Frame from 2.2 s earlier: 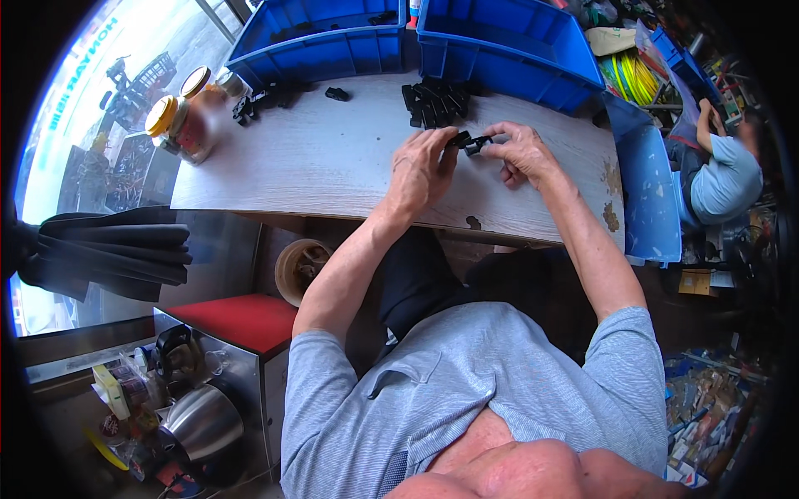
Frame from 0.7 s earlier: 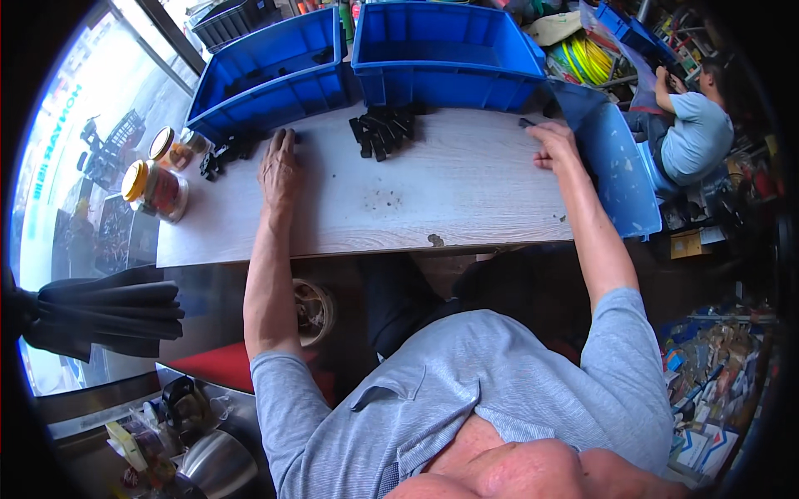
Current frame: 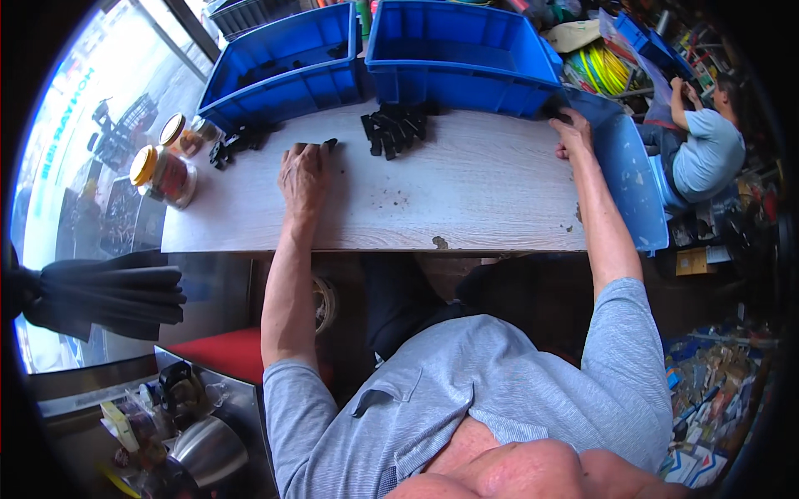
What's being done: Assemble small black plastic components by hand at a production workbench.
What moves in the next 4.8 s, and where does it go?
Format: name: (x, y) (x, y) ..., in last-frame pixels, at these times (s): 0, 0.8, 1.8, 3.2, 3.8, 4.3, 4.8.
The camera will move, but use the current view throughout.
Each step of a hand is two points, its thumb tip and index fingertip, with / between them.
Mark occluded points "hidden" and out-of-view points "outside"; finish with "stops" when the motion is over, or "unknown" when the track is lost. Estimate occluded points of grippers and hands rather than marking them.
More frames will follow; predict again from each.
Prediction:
small black plastic insert: (330, 145) (328, 144) (326, 147) (326, 146) (355, 149) (386, 153) hidden
black plastic housing: hidden hidden hidden (380, 153) (382, 152) (397, 151) (386, 160)
left hand: (322, 147)/(317, 149) (318, 160)/(322, 137) (387, 160)/(385, 147) (318, 151)/(314, 144) (349, 158)/(349, 143) (379, 165)/(383, 148) (374, 171)/(379, 153)
right hand: (550, 118)/(560, 107) (540, 115)/(550, 103) (549, 143)/(550, 144) (421, 168)/(426, 150) (394, 165)/(392, 140) (396, 163)/(390, 146) (389, 171)/(386, 156)

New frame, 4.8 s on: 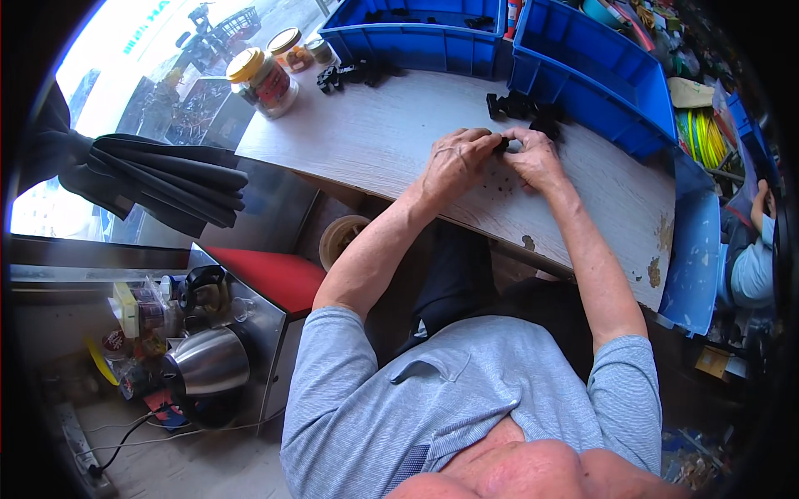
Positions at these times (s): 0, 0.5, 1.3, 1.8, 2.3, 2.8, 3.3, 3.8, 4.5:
small black plastic insert: hidden hidden hidden (437, 103) (516, 138) (516, 157) hidden hidden hidden
black plastic housing: hidden hidden (533, 144) (524, 143) (525, 147) (524, 156) (519, 162) (511, 169) (508, 169)
small black plastic insert: hidden hidden (406, 76) (450, 96) stops
left hand: (487, 150)/(499, 135) (482, 150)/(490, 128) (388, 90)/(388, 80) (428, 111)/(431, 99) (509, 144)/(510, 133) (507, 159)/(519, 146) (506, 168)/(519, 156) (497, 174)/(509, 162) (493, 167)/(499, 148)
right hand: (500, 156)/(499, 140) (503, 162)/(504, 149) (577, 160)/(582, 157) (531, 154)/(537, 147) (523, 157)/(523, 158) (517, 167)/(521, 164) (520, 174)/(516, 155) (508, 182)/(504, 163) (512, 182)/(513, 167)

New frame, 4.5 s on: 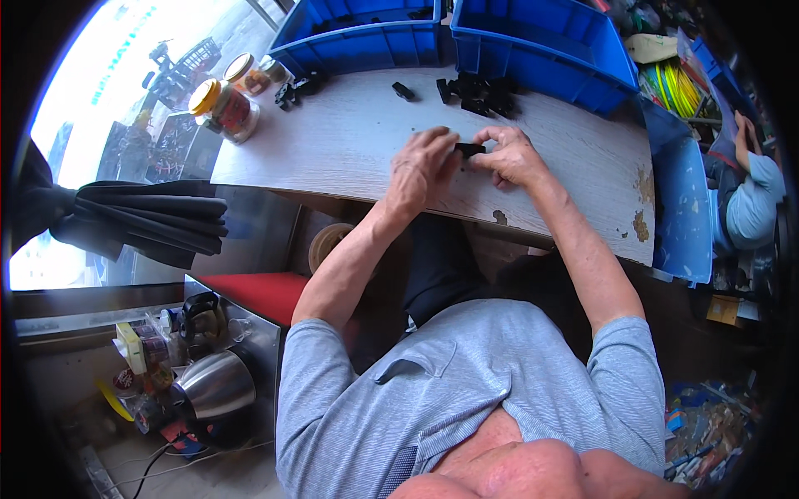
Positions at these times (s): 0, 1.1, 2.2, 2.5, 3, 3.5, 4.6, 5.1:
small black plastic insert: (403, 91) (433, 121) hidden hidden hidden hidden hidden hidden
black plastic housing: hidden (506, 112) (490, 132) (499, 133) (499, 134) (496, 136) (494, 131) (498, 128)
bunch of small black plastic inserts: (297, 90) (297, 90) (297, 90) (297, 90) (297, 90) (297, 90) (320, 83) (352, 95)
left hand: (453, 150)/(455, 130) (428, 132)/(428, 117) (469, 133)/(482, 121) (482, 136)/(493, 127) (475, 147)/(493, 129) (472, 156)/(494, 131) (326, 94)/(310, 74) (361, 108)/(359, 88)
right hand: (476, 161)/(475, 147) (493, 120)/(499, 105) (492, 143)/(488, 128) (497, 146)/(490, 131) (495, 147)/(490, 134) (493, 147)/(487, 136) (489, 140)/(497, 129) (494, 135)/(502, 126)

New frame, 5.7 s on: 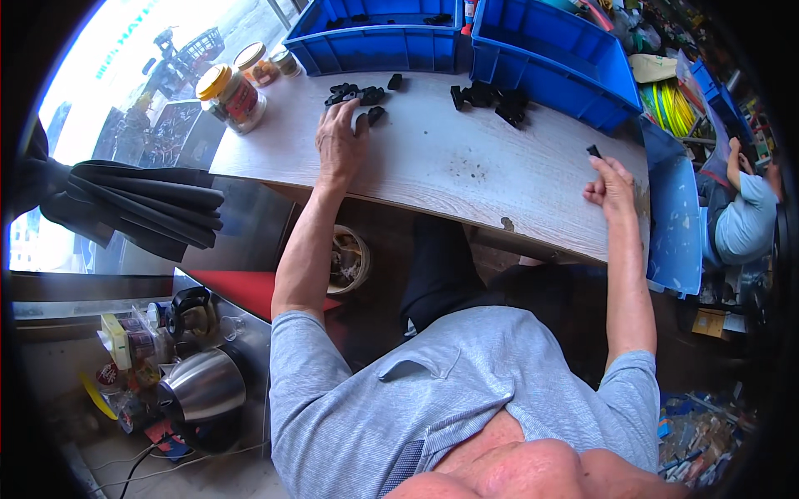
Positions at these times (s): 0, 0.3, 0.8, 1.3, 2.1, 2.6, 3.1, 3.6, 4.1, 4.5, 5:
small black plastic insert: (375, 115) (381, 112) (407, 114) (435, 123) (491, 133) (496, 133) hidden hidden hidden hidden hidden
black plastic housing: (508, 115) (508, 115) (508, 115) (502, 115) (502, 137) (505, 140) (509, 145) (518, 142) hidden hidden hidden
small black plastic insert: (395, 82) (395, 82) (395, 82) (395, 82) (395, 82) (395, 82) (395, 82) (416, 96) (436, 111) (448, 116) (453, 117)
left hand: (366, 116)/(362, 100) (386, 119)/(375, 107) (403, 116)/(396, 116) (426, 133)/(430, 118) (484, 138)/(489, 124) (485, 137)/(492, 125) (490, 156)/(511, 139) (415, 90)/(433, 73) (423, 119)/(432, 104) (436, 129)/(447, 112) (446, 129)/(451, 113)
right hand: (592, 157)/(595, 159) (648, 167)/(649, 173) (554, 140)/(558, 140) (510, 122)/(520, 121) (506, 143)/(508, 138) (507, 146)/(509, 137) (511, 154)/(507, 141) (520, 151)/(525, 145) (622, 150)/(624, 153) (531, 123)/(537, 121) (515, 124)/(519, 127)

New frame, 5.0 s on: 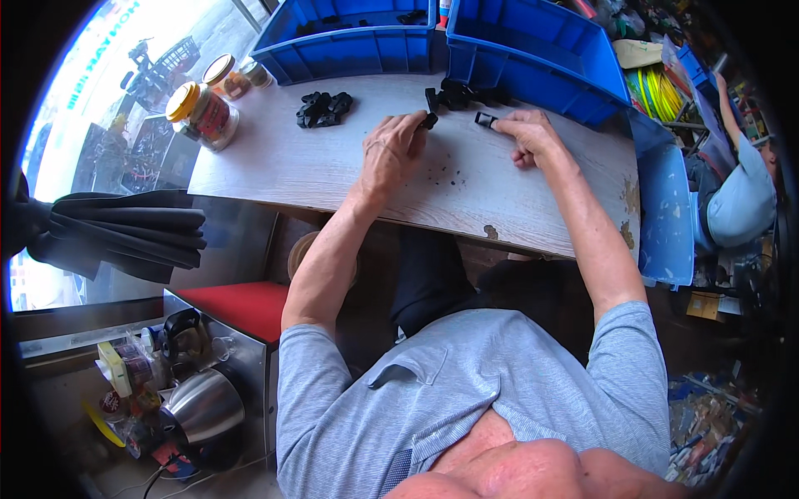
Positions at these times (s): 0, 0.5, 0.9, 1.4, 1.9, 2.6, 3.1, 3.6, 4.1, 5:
small black plastic insert: (428, 121) (491, 134) hidden hidden hidden hidden hidden hidden hidden hidden
black plastic housing: (486, 120) (501, 135) (496, 140) (495, 143) (556, 130) hidden hidden hidden hidden hidden
small black plastic insert: hidden hidden hidden hidden hidden (383, 124) (364, 130) (399, 133) (463, 113) (461, 115)
black plastic housing: hidden hidden hidden hidden hidden hidden (505, 98) (491, 103) (492, 115) (472, 132)
left hand: (422, 133)/(426, 116) (480, 135)/(492, 121) (479, 145)/(494, 129) (468, 150)/(483, 130) (339, 140)/(344, 118) (378, 146)/(389, 119) (360, 138)/(360, 116) (397, 143)/(394, 125) (461, 120)/(458, 110) (465, 124)/(463, 106)
right hand: (495, 122)/(500, 125) (499, 147)/(496, 132) (502, 151)/(496, 138) (497, 153)/(496, 140) (557, 139)/(559, 138) (553, 124)/(555, 123) (498, 99)/(507, 92) (496, 108)/(503, 107) (491, 128)/(496, 126) (474, 147)/(476, 143)

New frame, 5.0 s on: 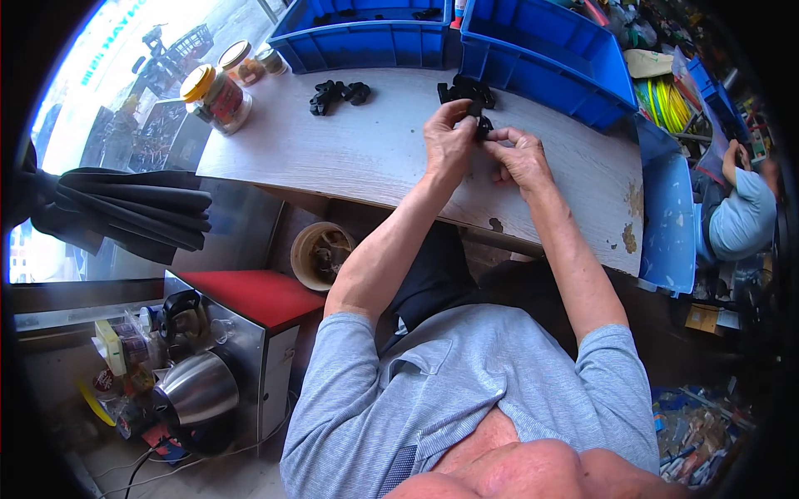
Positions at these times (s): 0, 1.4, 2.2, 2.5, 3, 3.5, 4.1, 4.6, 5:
black plastic housing: (484, 128) (483, 146) (564, 129) hidden hidden hidden hidden hidden hidden
small black plastic insert: hidden hidden (372, 94) (409, 110) (423, 111) (426, 107) (434, 108) (460, 118) hidden
black plastic housing: hidden hidden hidden hidden hidden (495, 98) (489, 99) (482, 121) (490, 130)
left hand: (478, 120)/(476, 103) (465, 147)/(483, 132) (372, 105)/(367, 93) (410, 125)/(410, 118) (417, 114)/(417, 104) (421, 105)/(415, 106) (424, 118)/(428, 102) (454, 124)/(458, 107) (475, 131)/(486, 119)
right hand: (485, 143)/(487, 140) (486, 157)/(481, 139) (565, 137)/(570, 138) (605, 140)/(609, 137) (514, 113)/(509, 91) (492, 107)/(489, 89) (493, 100)/(496, 92) (487, 131)/(492, 121) (495, 138)/(490, 123)

